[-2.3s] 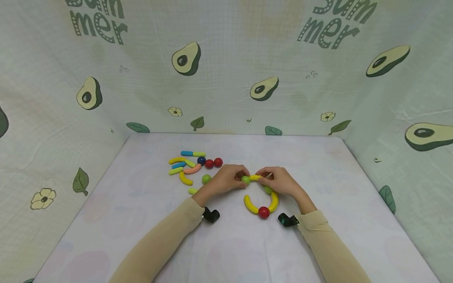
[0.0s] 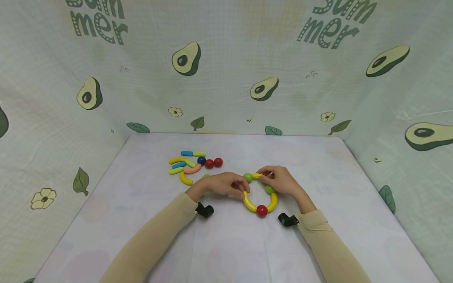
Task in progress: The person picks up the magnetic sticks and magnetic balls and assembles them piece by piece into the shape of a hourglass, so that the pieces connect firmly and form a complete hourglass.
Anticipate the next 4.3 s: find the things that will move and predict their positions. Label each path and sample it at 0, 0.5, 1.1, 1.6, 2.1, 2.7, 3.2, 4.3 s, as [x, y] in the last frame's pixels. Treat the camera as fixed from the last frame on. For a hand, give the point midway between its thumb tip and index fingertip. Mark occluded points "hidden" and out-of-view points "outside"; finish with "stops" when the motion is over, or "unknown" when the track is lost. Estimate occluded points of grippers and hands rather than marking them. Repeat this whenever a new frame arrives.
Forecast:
magnetic assembly of yellow curved sticks and balls: [261, 196] [257, 193] [255, 190] [254, 190] [254, 189] stops
left hand: [248, 198] [246, 190] [243, 180] [244, 178] [245, 178] [245, 175] [246, 174] [202, 148]

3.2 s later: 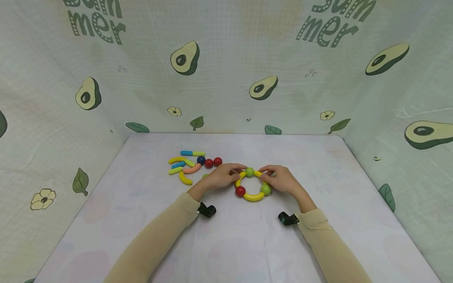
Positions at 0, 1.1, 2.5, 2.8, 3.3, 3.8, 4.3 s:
short lime magnetic stick: [199, 154] [199, 154] [199, 149] [201, 146] [223, 153] [247, 161] [251, 162]
left hand: [245, 174] [202, 148] [201, 150] [203, 147] [225, 155] [249, 164] [252, 164]

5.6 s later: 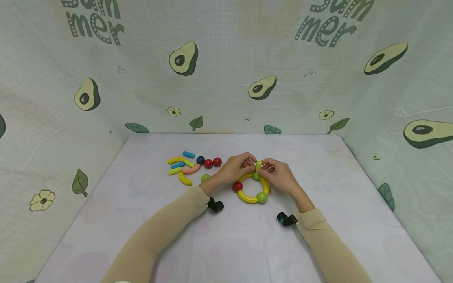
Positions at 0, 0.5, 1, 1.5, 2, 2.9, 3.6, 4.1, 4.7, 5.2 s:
short blue magnetic stick: [188, 155] [188, 155] [189, 154] [189, 154] [190, 150] [227, 166] [238, 178] [236, 174] [233, 167] [233, 167]
left hand: [257, 167] [239, 157] [202, 147] [191, 153] [191, 149] [228, 168] [240, 181] [237, 177] [235, 169] [229, 168]

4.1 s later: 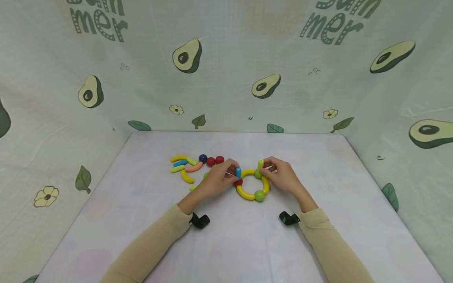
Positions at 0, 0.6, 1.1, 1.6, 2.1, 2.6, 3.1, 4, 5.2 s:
short lime magnetic stick: [193, 189] [193, 189] [193, 189] [193, 189] [197, 190] [199, 189] [217, 183] [251, 186] [252, 185]
left hand: [240, 176] [238, 168] [232, 166] [209, 182] [199, 192] [201, 193] [218, 186] [253, 190] [236, 178]

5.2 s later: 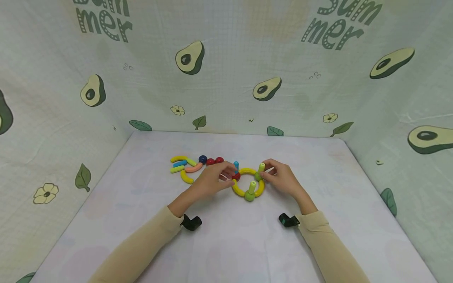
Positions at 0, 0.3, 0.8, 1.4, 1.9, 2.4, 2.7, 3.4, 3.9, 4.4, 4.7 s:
green magnetic ball: [208, 179] [208, 179] [208, 178] [213, 170] [228, 158] [235, 157] [237, 158] [240, 160] [244, 161] [248, 163] [249, 163]
left hand: [236, 179] [217, 172] [210, 179] [215, 173] [229, 161] [237, 159] [239, 160] [242, 162] [246, 163] [251, 165] [252, 164]

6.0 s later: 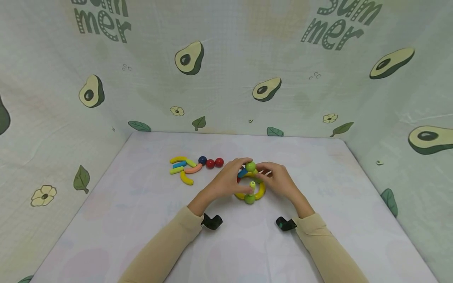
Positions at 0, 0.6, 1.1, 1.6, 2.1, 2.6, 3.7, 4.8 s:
left hand: [255, 176] [254, 176] [253, 177] [252, 175] [250, 176] [247, 175] [186, 162] [180, 164]

